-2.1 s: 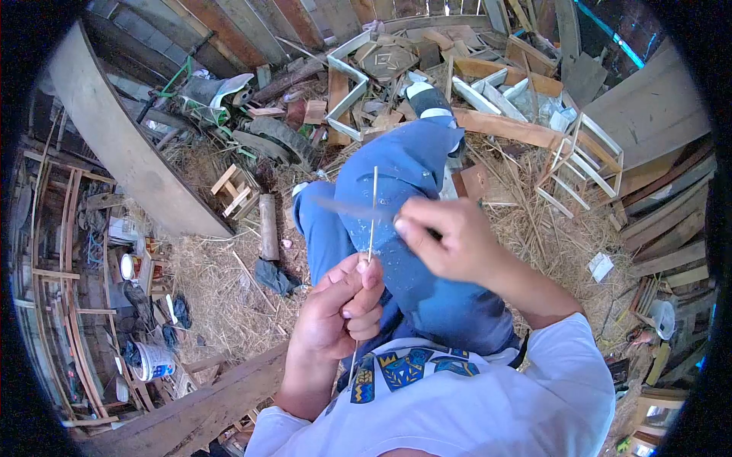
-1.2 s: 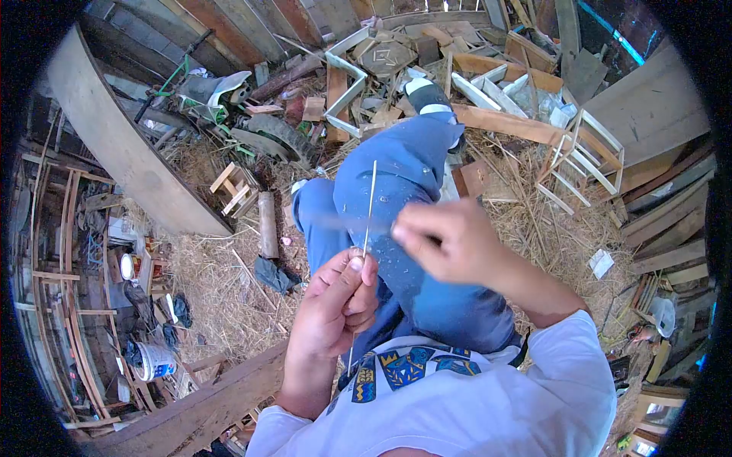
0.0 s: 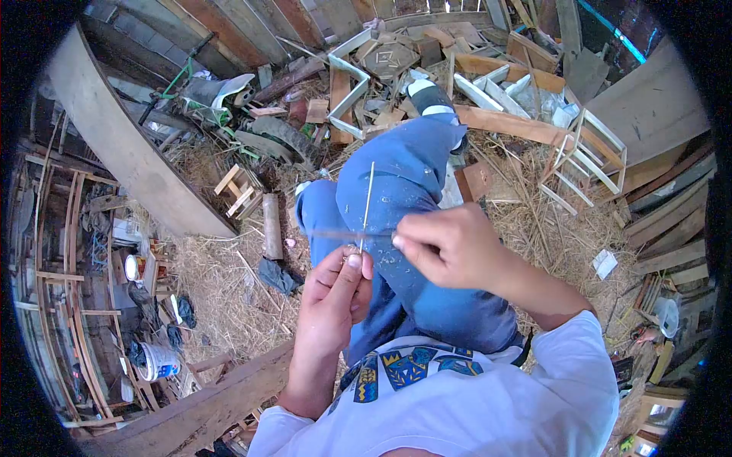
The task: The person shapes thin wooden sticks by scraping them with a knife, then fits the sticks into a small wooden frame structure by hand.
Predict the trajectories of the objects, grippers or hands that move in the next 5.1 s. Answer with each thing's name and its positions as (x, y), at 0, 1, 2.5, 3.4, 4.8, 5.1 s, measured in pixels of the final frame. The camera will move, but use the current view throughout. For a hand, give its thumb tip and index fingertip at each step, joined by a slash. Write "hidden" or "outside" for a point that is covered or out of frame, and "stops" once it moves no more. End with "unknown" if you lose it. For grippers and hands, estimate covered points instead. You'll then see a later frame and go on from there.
thin wooden stick: (363, 234) (373, 219) (374, 204) (379, 212) (377, 206) (373, 204)
knife with dark handle: (383, 236) (393, 152) (366, 241) (416, 144) (400, 169) (388, 211)
left hand: (352, 253)/(368, 271) (359, 253)/(369, 258) (356, 252)/(366, 256) (359, 264)/(367, 267) (357, 261)/(375, 273) (359, 261)/(374, 271)
right hand: (400, 244)/(414, 243) (412, 166)/(414, 169) (388, 246)/(400, 249) (431, 164)/(432, 174) (419, 184)/(422, 189) (413, 211)/(418, 219)

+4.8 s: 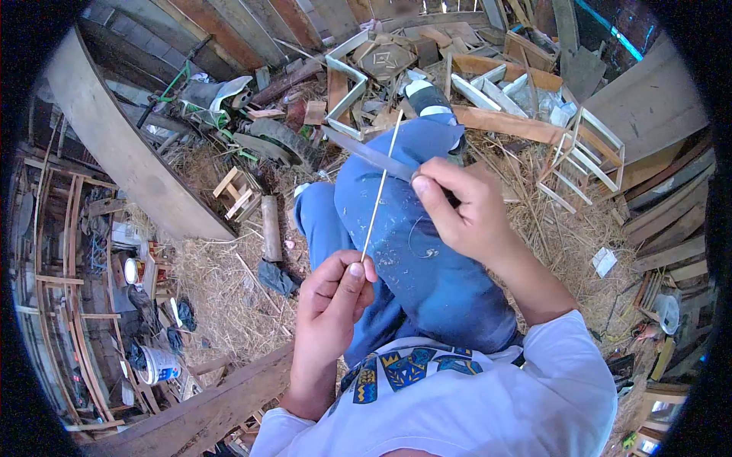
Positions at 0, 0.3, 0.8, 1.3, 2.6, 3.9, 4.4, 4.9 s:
thin wooden stick: (376, 207) (372, 205) (373, 207) (370, 205) (399, 191) (377, 167) stops
knife with dark handle: (398, 169) (387, 212) (379, 220) (379, 215) (410, 150) (378, 219) (379, 216) (382, 214)
right hand: (417, 184)/(420, 189) (412, 212)/(417, 219) (395, 232)/(403, 234) (398, 220)/(405, 222) (389, 177)/(393, 179) (401, 220)/(423, 230) (393, 231)/(415, 237) (399, 223)/(420, 229)

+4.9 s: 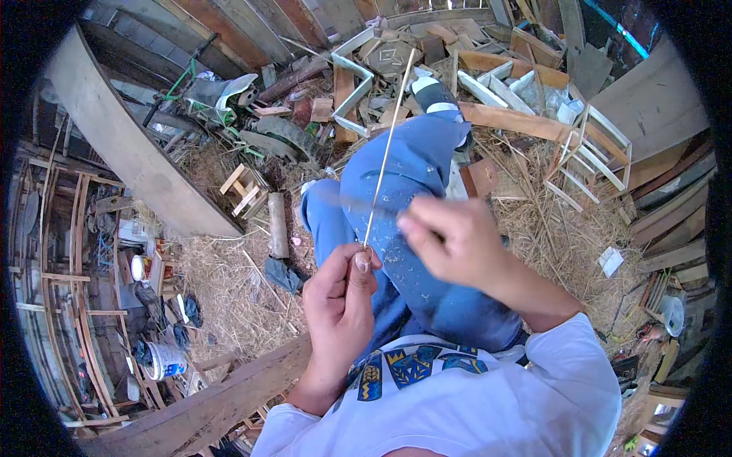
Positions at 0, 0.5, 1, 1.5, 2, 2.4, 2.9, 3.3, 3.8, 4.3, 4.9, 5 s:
thin wooden stick: (384, 163) (383, 168) (387, 168) (384, 166) (380, 167) (383, 165) (387, 165) (305, 164) (281, 225) (327, 209) (377, 226) (367, 225)
knife with dark handle: (387, 211) (387, 202) (391, 195) (386, 207) (385, 210) (378, 238) (381, 237) (422, 154) (388, 193) (404, 169) (439, 138) (429, 140)
left hand: (360, 253)/(374, 258) (358, 256)/(376, 268) (359, 253)/(378, 268) (356, 253)/(375, 267) (354, 249)/(373, 268) (354, 251)/(373, 270) (360, 258)/(378, 264) (343, 236)/(350, 229) (311, 237)/(309, 224) (285, 270)/(243, 263) (365, 244)/(366, 248) (362, 236)/(365, 243)
right hand: (404, 220)/(425, 226) (402, 218)/(425, 225) (406, 213)/(430, 223) (401, 220)/(422, 227) (400, 223)/(425, 229) (395, 247)/(417, 247) (400, 240)/(421, 243) (426, 181)/(427, 198) (378, 228)/(383, 231) (400, 212)/(404, 216) (436, 173)/(442, 169) (437, 175)/(445, 168)

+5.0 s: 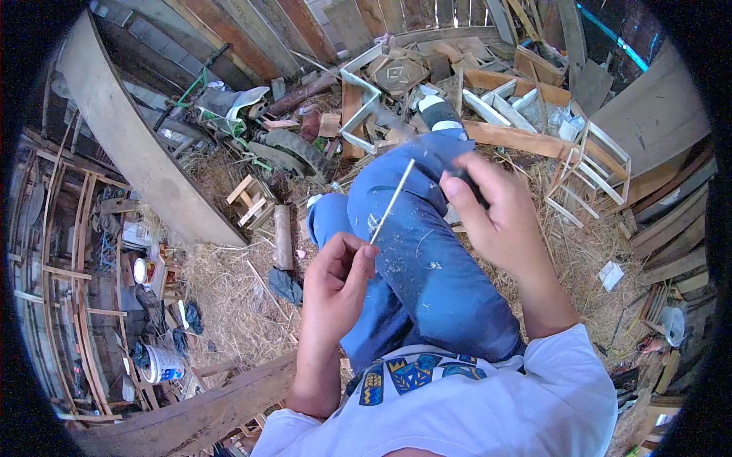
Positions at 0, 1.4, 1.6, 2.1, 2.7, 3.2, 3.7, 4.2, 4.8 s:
thin wooden stick: (375, 236) (370, 235) (370, 233) (367, 236) (373, 233) (363, 233) (359, 236) (354, 236) (354, 229)
knife with dark handle: (435, 158) (409, 191) (395, 233) (398, 216) (389, 233) (439, 157) (405, 201) (405, 196) (393, 218)
left hand: (370, 246)/(372, 253) (364, 254)/(369, 259) (364, 255)/(368, 259) (362, 253)/(363, 257) (365, 252)/(368, 256) (357, 253)/(360, 257) (354, 258)/(355, 258) (346, 259)/(349, 259) (349, 249)/(350, 251)
right hand: (442, 190)/(449, 184) (426, 212)/(437, 198) (413, 243)/(421, 229) (415, 228)/(429, 215) (412, 229)/(426, 220) (460, 178)/(463, 174) (417, 216)/(427, 206) (417, 209)/(427, 199) (408, 229)/(415, 217)

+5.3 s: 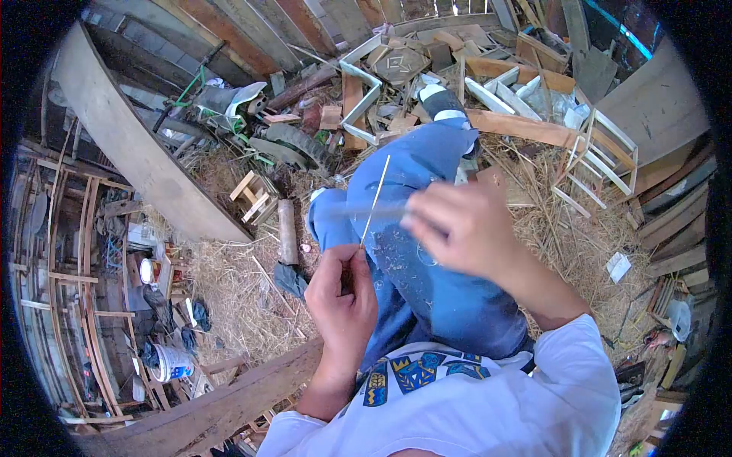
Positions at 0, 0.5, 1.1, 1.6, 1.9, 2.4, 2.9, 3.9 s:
thin wooden stick: (365, 234) (366, 234) (384, 244) (386, 242) (381, 243) (381, 241) (376, 241) (314, 307)
knife with dark handle: (393, 213) (385, 234) (416, 154) (412, 157) (385, 233) (388, 249) (384, 250) (355, 208)
left hand: (359, 254)/(358, 256) (355, 256)/(357, 258) (377, 261)/(379, 268) (381, 256)/(392, 261) (376, 256)/(389, 259) (374, 263)/(385, 266) (369, 265)/(380, 268) (313, 323)/(331, 332)
right hand: (411, 220)/(423, 210) (407, 224)/(416, 213) (411, 181)/(407, 192) (405, 183)/(403, 194) (407, 234)/(413, 227) (407, 253)/(416, 241) (405, 250)/(416, 243) (374, 251)/(391, 238)

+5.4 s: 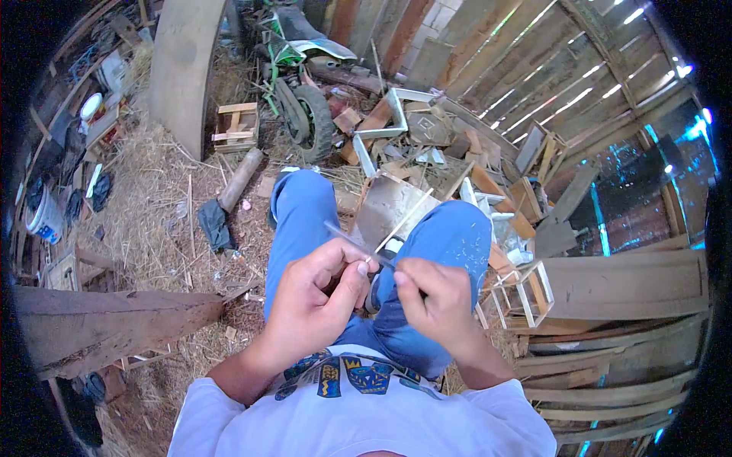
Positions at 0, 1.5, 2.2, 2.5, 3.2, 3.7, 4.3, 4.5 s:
thin wooden stick: (380, 247) (330, 221) (330, 207) (338, 209) (350, 208) (357, 207) (364, 200) (363, 197)
knife with dark handle: (380, 259) (356, 187) (342, 218) (331, 240) (350, 225) (355, 225) (368, 226) (350, 236)
left hand: (365, 263)/(373, 268) (309, 244)/(313, 252) (311, 233)/(315, 241) (315, 238)/(318, 243) (327, 236)/(332, 242) (333, 235)/(337, 242) (341, 228)/(344, 235) (342, 232)/(344, 233)
right hand: (398, 273)/(399, 271) (361, 203)/(365, 208) (349, 227)/(352, 228) (342, 244)/(347, 243) (358, 238)/(359, 236) (365, 232)/(373, 236) (375, 227)/(377, 227) (362, 242)/(367, 232)

